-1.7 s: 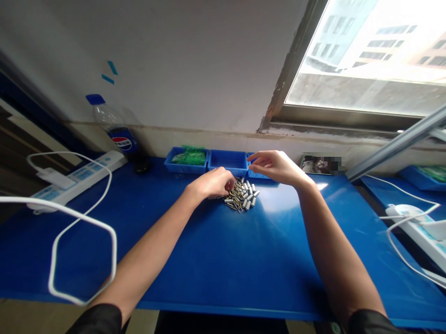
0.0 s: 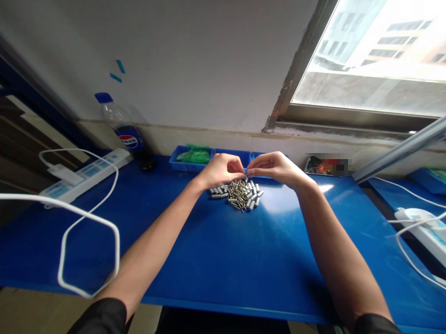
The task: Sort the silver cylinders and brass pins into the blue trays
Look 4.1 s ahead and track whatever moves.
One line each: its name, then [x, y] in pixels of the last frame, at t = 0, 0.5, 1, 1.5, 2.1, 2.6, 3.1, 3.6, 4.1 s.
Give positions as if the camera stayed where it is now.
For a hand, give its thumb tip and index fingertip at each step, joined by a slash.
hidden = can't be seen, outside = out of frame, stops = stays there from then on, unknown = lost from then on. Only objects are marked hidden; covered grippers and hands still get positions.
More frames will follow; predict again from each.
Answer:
small metal pin: [247, 175] [264, 162] hidden hidden hidden hidden hidden hidden hidden
small metal pin: hidden hidden hidden [244, 174] [248, 174] [265, 158] [261, 159] hidden hidden
left hand: [249, 178]/[243, 176] [232, 189]/[237, 186] [231, 184]/[239, 185] [244, 176]/[241, 175] [246, 176]/[243, 175] [233, 188]/[238, 187] [230, 186]/[237, 187] stops
right hand: [249, 174]/[248, 172] [265, 164]/[264, 157] [255, 172]/[254, 167] [251, 179]/[246, 169] [251, 173]/[249, 174] [264, 155]/[265, 155] [261, 159]/[260, 158] [256, 166]/[255, 164] [252, 170]/[250, 166]

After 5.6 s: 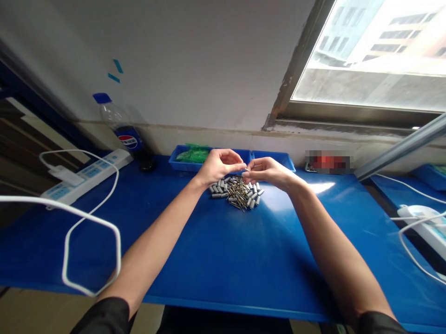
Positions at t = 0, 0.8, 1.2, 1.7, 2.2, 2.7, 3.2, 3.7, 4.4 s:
small metal pin: [247, 169] [262, 157] hidden hidden hidden hidden hidden hidden hidden
small metal pin: hidden hidden hidden [242, 167] [263, 157] hidden hidden hidden hidden
small metal pin: hidden hidden hidden hidden hidden [235, 174] [243, 165] [263, 155] hidden
left hand: [249, 169]/[242, 164] [231, 185]/[238, 184] [232, 178]/[239, 179] [242, 170]/[240, 165] [232, 180]/[238, 177] [231, 175]/[237, 174] [242, 168]/[241, 163] unknown
right hand: [243, 177]/[247, 176] [262, 161]/[260, 158] [256, 163]/[255, 162] [246, 172]/[247, 169] [264, 160]/[263, 157] [253, 167]/[252, 166] [247, 169]/[247, 166] [263, 158]/[263, 154] [255, 166]/[253, 163]

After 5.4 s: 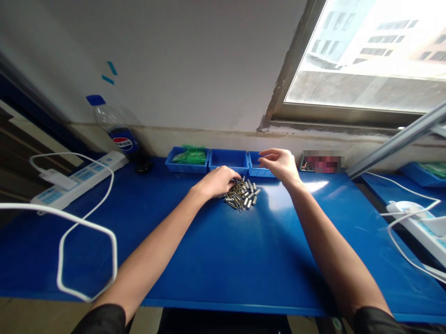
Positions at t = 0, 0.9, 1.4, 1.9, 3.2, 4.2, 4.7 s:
small metal pin: hidden [234, 173] [239, 168] [243, 169] hidden hidden hidden
left hand: [233, 183]/[242, 181] [235, 174]/[235, 173] [239, 172]/[234, 170] [238, 173]/[237, 175] [237, 173]/[240, 172] [232, 174]/[237, 176] [234, 174]/[239, 176]
right hand: [259, 161]/[258, 158] [248, 169]/[246, 166] [244, 171]/[243, 168] [246, 168]/[247, 167] [244, 177]/[241, 173] unknown

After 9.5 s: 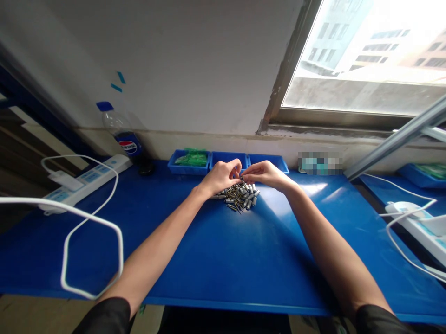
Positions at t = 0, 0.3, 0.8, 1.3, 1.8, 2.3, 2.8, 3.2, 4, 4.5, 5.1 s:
small metal pin: [239, 176] [261, 160] [259, 159] hidden hidden hidden hidden hidden hidden hidden hidden
small metal pin: hidden hidden hidden hidden [244, 174] [264, 157] hidden hidden hidden hidden hidden
left hand: [239, 182]/[240, 174] [229, 183]/[236, 181] [231, 182]/[236, 185] [232, 179]/[241, 180] [243, 176]/[241, 175] [240, 186]/[249, 187] [235, 185]/[236, 188] [231, 187]/[236, 188] [237, 180]/[241, 181] [232, 183]/[235, 188] [238, 179]/[241, 180]
right hand: [244, 179]/[242, 179] [260, 160]/[260, 158] [260, 157]/[259, 157] [258, 158]/[257, 159] [247, 173]/[246, 172] [263, 155]/[265, 158] [254, 173]/[253, 171] [249, 190]/[242, 190] [254, 167]/[255, 166] [257, 161]/[256, 159] [253, 167]/[252, 166]

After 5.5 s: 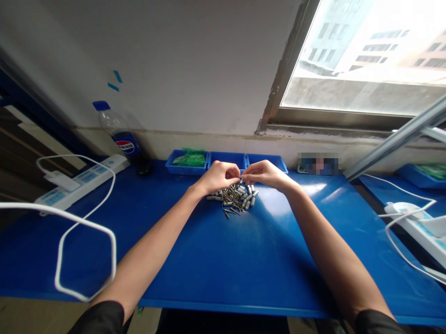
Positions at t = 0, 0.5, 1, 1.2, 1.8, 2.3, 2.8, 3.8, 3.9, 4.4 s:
small metal pin: [240, 178] [240, 170] [256, 162] hidden hidden hidden hidden hidden hidden hidden
left hand: [239, 181]/[240, 180] [243, 173]/[238, 168] [232, 186]/[237, 183] [229, 188]/[236, 189] [238, 179]/[239, 178] [243, 174]/[235, 169] [241, 175]/[236, 173] [225, 182]/[234, 184] [228, 179]/[236, 180] [238, 175]/[239, 168]
right hand: [241, 180]/[241, 180] [240, 179]/[240, 176] [254, 162]/[255, 162] [257, 162]/[258, 159] [253, 166]/[252, 165] [243, 172]/[243, 170] [243, 173]/[242, 171] [251, 165]/[249, 164] [249, 166]/[248, 165] [244, 174]/[242, 172]

